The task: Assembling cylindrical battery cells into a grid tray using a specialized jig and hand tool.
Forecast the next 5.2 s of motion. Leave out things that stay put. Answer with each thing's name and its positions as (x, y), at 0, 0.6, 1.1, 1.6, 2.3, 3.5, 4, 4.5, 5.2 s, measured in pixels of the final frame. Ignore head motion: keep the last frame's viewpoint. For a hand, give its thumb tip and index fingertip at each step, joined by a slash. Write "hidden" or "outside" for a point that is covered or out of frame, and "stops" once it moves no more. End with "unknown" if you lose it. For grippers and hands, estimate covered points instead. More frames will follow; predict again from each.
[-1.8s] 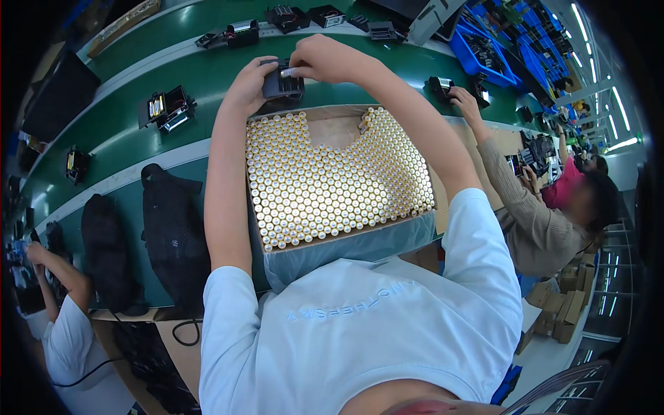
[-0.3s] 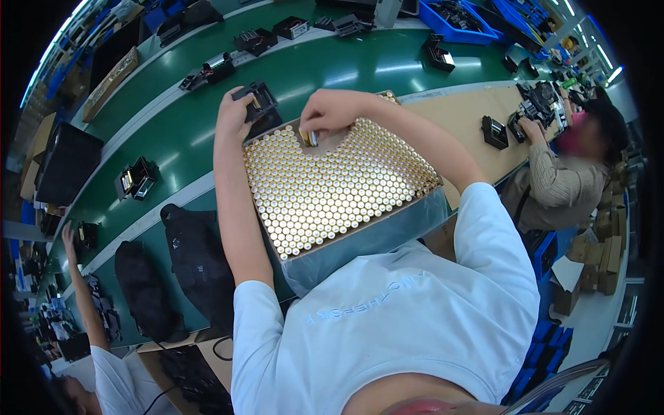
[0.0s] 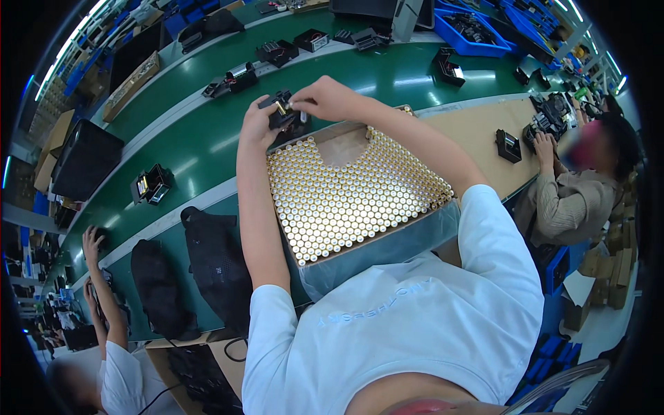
black plastic battery housing: (282, 114) (282, 112) (286, 111) (108, 243) stops
black plastic battery housing: (448, 67) (448, 67) (448, 67) (440, 60) (384, 73) (301, 113) (307, 108) (307, 106) (271, 137)
bunch of gold and silver batteries: hidden hidden hidden hidden hidden hidden (337, 142) (345, 146) (272, 133)
left hand: (274, 104)/(267, 96) (289, 112)/(271, 92) (275, 115)/(258, 97) (262, 113)/(246, 96) (277, 120)/(270, 104) (279, 104)/(263, 98) (276, 103)/(260, 99) (274, 104)/(259, 99) (273, 92)/(271, 91)
right hand: (300, 107)/(296, 107) (286, 92)/(282, 85) (294, 102)/(293, 97) (400, 85)/(405, 84) (371, 94)/(367, 88) (325, 151)/(319, 145) (322, 152)/(311, 144) (324, 157)/(319, 154) (286, 106)/(293, 105)

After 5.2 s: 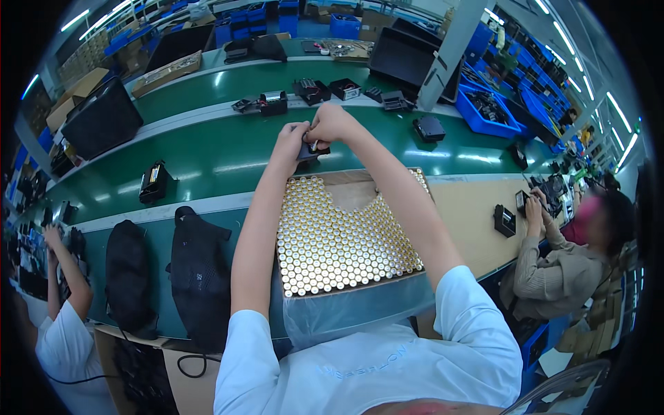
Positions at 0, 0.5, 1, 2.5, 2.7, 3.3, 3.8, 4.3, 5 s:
black plastic battery housing: (310, 150) (298, 145) (319, 142) (207, 169) stops
black plastic battery housing: (428, 129) (428, 129) (428, 129) (354, 126) (339, 136) (339, 117) (306, 149) (306, 150) (322, 149)
bunch of gold and silver batteries: (314, 145) (305, 137) (342, 137) (240, 148) (240, 148) (240, 148) (240, 148) (240, 148) hidden
left hand: (303, 125)/(300, 124) (286, 127)/(278, 124) (303, 133)/(288, 121) (292, 143)/(284, 127) (301, 147)/(297, 131) (310, 137)/(313, 125) (297, 128)/(290, 123) (305, 138)/(296, 126) (298, 139)/(290, 127)
right hand: (311, 141)/(317, 143) (305, 139)/(300, 133) (312, 127)/(304, 111) (343, 131)/(351, 121) (337, 125)/(333, 119) (356, 99)/(334, 85) (345, 124)/(340, 116) (332, 190)/(332, 195) (339, 207)/(340, 209)

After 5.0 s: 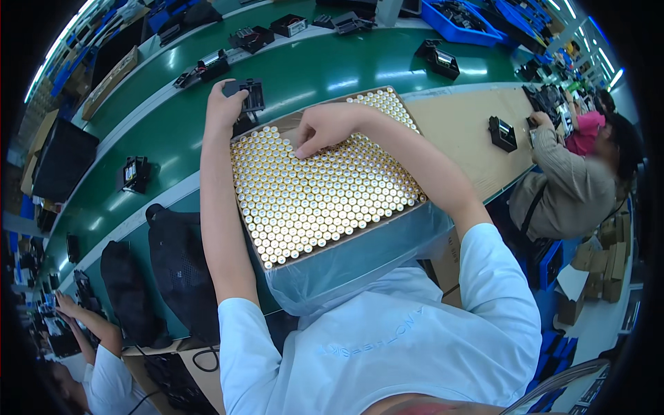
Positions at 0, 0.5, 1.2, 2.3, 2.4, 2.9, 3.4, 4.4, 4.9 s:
black plastic battery housing: (245, 101) (250, 96) (242, 102) (232, 105) (234, 104) (235, 105) (228, 106) (210, 116) (158, 163)
black plastic battery housing: (439, 59) (439, 59) (439, 59) (439, 59) (439, 59) (439, 59) (439, 59) (439, 59) (280, 92)
gold and silver battery: hidden hidden hidden hidden (292, 144) (255, 91) hidden hidden hidden
left hand: (243, 94)/(233, 85) (239, 96)/(230, 86) (239, 93)/(230, 85) (245, 84)/(233, 82) (244, 84)/(232, 81) (253, 83)/(241, 77) (253, 88)/(233, 79) (228, 94)/(220, 89) (196, 104)/(182, 94)
right hand: (304, 153)/(308, 154) (300, 150)/(303, 154) (293, 133)/(297, 139) (293, 138)/(299, 139) (292, 139)/(298, 144) (271, 85)/(267, 79) (295, 137)/(299, 139) (238, 98)/(244, 95) (276, 78)/(273, 69)

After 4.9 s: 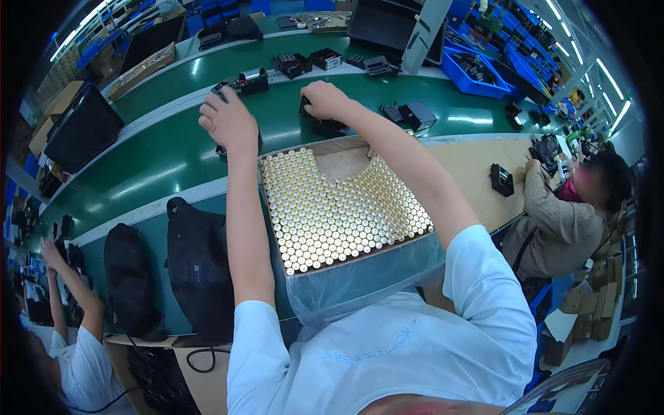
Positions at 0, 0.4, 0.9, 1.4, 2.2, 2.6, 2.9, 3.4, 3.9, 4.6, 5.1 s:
black plastic battery housing: (324, 118) (287, 127) (275, 120) (282, 121) (272, 119) (267, 126) (254, 122) (249, 116) (221, 117) (189, 152) (189, 152)
black plastic battery housing: (409, 115) (409, 115) (409, 115) (409, 115) (409, 115) (409, 115) (409, 115) (409, 115) (409, 115) (248, 121) (301, 120)
bunch of gold and silver batteries: hidden hidden hidden (324, 167) (295, 118) (273, 116) (252, 113) (259, 101) (238, 114) (209, 130) (186, 146)
left hand: (235, 112)/(224, 100) (283, 121)/(280, 106) (272, 108)/(263, 104) (273, 109)/(264, 106) (276, 103)/(268, 102) (269, 99)/(260, 100) (260, 100)/(249, 101) (268, 105)/(250, 100) (257, 113)/(234, 104) (217, 112)/(202, 104) (280, 107)/(281, 105)
right hand: (311, 105)/(309, 97) (318, 124)/(310, 117) (313, 153)/(319, 165) (313, 158)/(314, 167) (309, 111)/(302, 107) (285, 105)/(275, 99) (281, 109)/(270, 93) (268, 86)/(262, 73) (251, 104)/(254, 108) (255, 131)/(242, 92) (321, 139)/(317, 115)

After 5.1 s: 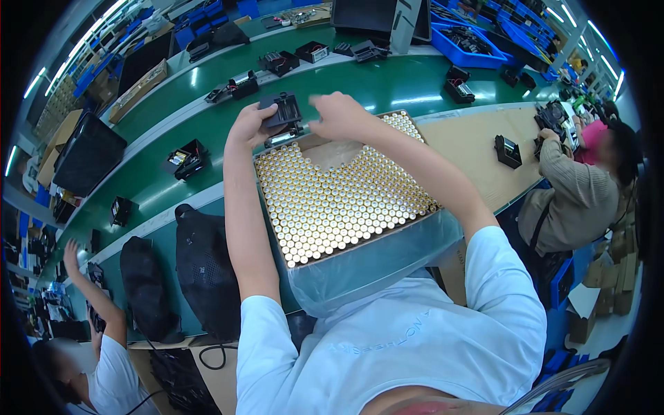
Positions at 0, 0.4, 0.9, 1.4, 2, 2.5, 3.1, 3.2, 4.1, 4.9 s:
black plastic battery housing: (280, 116) (278, 112) (272, 112) (271, 115) (273, 112) (270, 122) (260, 118) (262, 118) (241, 135) (199, 157)
black plastic battery housing: (458, 85) (458, 85) (458, 85) (458, 85) (458, 85) (458, 85) (458, 85) (458, 85) (458, 85) (271, 117)
bunch of gold and silver batteries: hidden hidden (313, 165) (310, 166) (305, 120) (280, 113) (270, 107) (271, 112) hidden hidden
left hand: (272, 105)/(273, 104) (267, 102)/(268, 103) (263, 107)/(264, 105) (259, 105)/(260, 104) (265, 102)/(265, 100) (266, 99)/(256, 97) (260, 103)/(245, 100) (266, 105)/(248, 100) (238, 119)/(219, 111) (258, 105)/(253, 104)
right hand: (314, 131)/(308, 108) (308, 162)/(314, 164) (312, 162)/(312, 164) (316, 163)/(314, 164) (306, 124)/(309, 130) (278, 108)/(284, 111) (267, 96)/(261, 85) (264, 87)/(258, 75) (293, 88)/(297, 81) (284, 122)/(286, 117)

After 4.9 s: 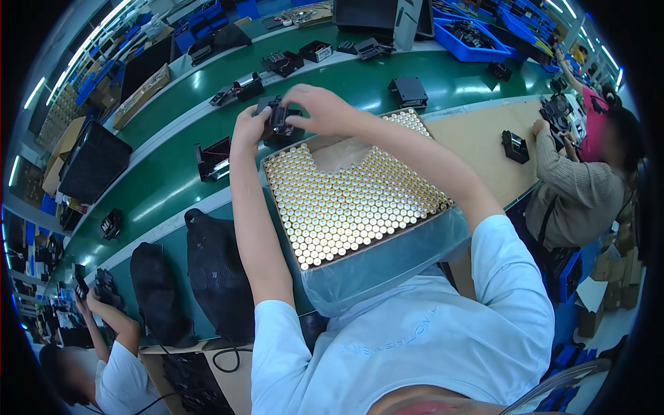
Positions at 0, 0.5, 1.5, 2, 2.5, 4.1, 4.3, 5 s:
black plastic battery housing: (280, 121) (269, 118) (266, 115) (269, 122) (246, 125) (217, 129) (202, 170) (202, 170)
black plastic battery housing: (408, 92) (408, 92) (408, 92) (408, 92) (408, 92) (408, 92) (408, 92) (267, 117)
bunch of gold and silver batteries: hidden hidden (318, 156) (278, 109) (260, 117) (236, 123) hidden hidden
left hand: (264, 108)/(258, 106) (265, 107)/(259, 105) (263, 109)/(259, 104) (261, 103)/(255, 103) (247, 107)/(236, 113) (238, 122)/(218, 117) (230, 129)/(204, 122) (275, 121)/(260, 112)
right hand: (291, 124)/(293, 119) (311, 149)/(323, 161) (321, 152)/(325, 160) (277, 105)/(287, 110) (263, 117)/(267, 117) (237, 117)/(237, 112) (264, 107)/(259, 101) (270, 109)/(278, 117)

